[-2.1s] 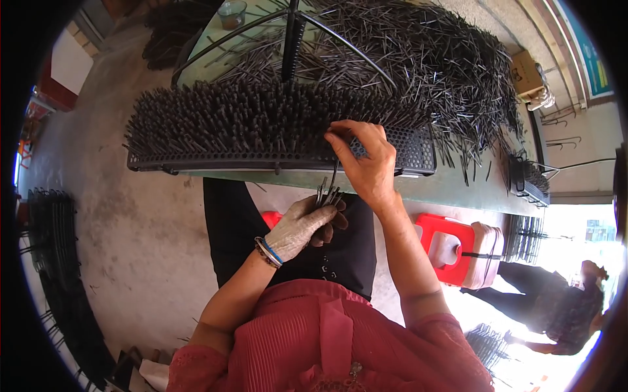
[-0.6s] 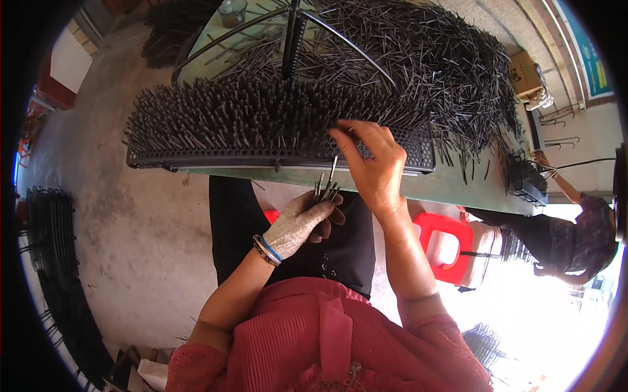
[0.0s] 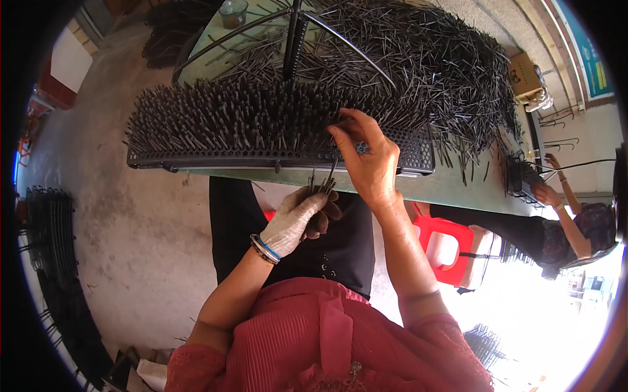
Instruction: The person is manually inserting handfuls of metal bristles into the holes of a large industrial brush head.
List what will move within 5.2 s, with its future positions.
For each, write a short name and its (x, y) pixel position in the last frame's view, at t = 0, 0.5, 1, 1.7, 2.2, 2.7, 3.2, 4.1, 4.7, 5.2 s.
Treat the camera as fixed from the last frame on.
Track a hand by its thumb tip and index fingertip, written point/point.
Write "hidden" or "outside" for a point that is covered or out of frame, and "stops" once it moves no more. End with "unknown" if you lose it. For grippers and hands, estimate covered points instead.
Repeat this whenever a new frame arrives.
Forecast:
bunch of dark metal bristles: (321, 189) (317, 188) (324, 190) (329, 186) (329, 184) (327, 185) (329, 186) (335, 190) (325, 192) (326, 193)
left hand: (323, 194)/(332, 198) (323, 197)/(330, 197) (334, 203)/(340, 199) (330, 192)/(339, 197) (333, 191)/(342, 192) (334, 196)/(341, 196) (330, 198)/(342, 197) (337, 202)/(347, 203) (327, 198)/(337, 200) (328, 200)/(337, 203)
right hand: (335, 132)/(343, 112) (334, 140)/(333, 125) (328, 174)/(331, 168) (336, 136)/(339, 118) (345, 171)/(343, 169) (372, 124)/(374, 114) (356, 136)/(360, 122) (343, 168)/(340, 169) (348, 116)/(346, 108) (339, 133)/(338, 121)

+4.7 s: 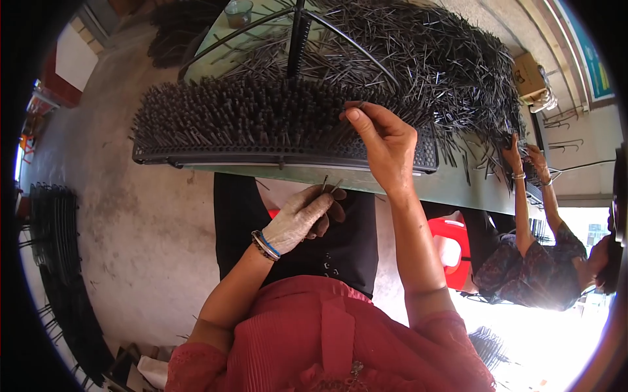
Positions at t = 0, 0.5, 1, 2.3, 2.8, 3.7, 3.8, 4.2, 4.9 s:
right hand: (352, 112)/(350, 105) (343, 129)/(342, 117) (337, 144)/(336, 129) (323, 141)/(320, 124) (316, 135)/(317, 119) (314, 143)/(312, 127) (322, 138)/(323, 122) (324, 137)/(325, 121) (330, 137)/(324, 122)

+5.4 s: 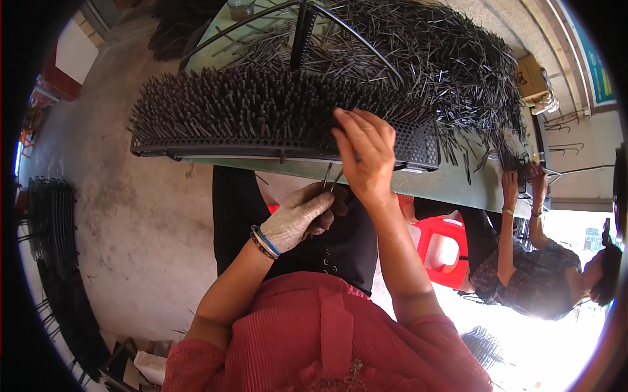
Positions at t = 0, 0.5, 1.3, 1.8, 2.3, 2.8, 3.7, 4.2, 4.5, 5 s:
bunch of dark metal bristles: (330, 180) (351, 183) (332, 192) (334, 188) (334, 187) (333, 187) (332, 187) (328, 184) (327, 184) (383, 121)
left hand: (330, 191)/(342, 196) (344, 196)/(353, 200) (337, 202)/(350, 195) stops
right hand: (339, 131)/(339, 113) (365, 149)/(361, 147) (350, 131)/(356, 118) (346, 135)/(348, 124) (350, 131)/(352, 119) (350, 136)/(349, 123) (343, 137)/(349, 130) (342, 126)/(349, 119) (347, 157)/(355, 144) (386, 127)/(387, 118)

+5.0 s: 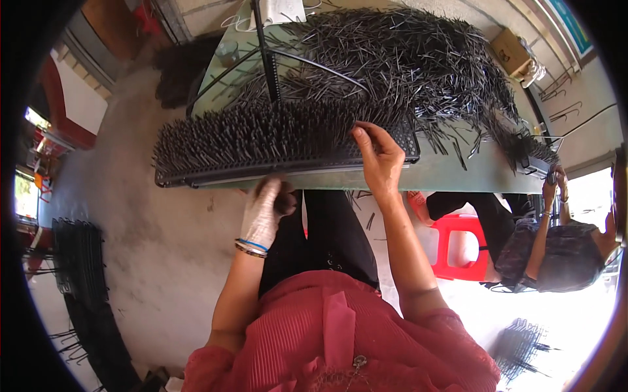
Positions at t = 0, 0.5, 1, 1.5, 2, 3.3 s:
left hand: (274, 180)/(282, 179) (254, 167)/(260, 173) (251, 171)/(255, 175) (253, 170)/(257, 176) (254, 173)/(259, 179) (357, 101)/(388, 88)
right hand: (357, 132)/(358, 124) (331, 148)/(334, 139) (333, 153)/(340, 137) (337, 149)/(333, 133) (416, 138)/(421, 126) (437, 151)/(438, 152)

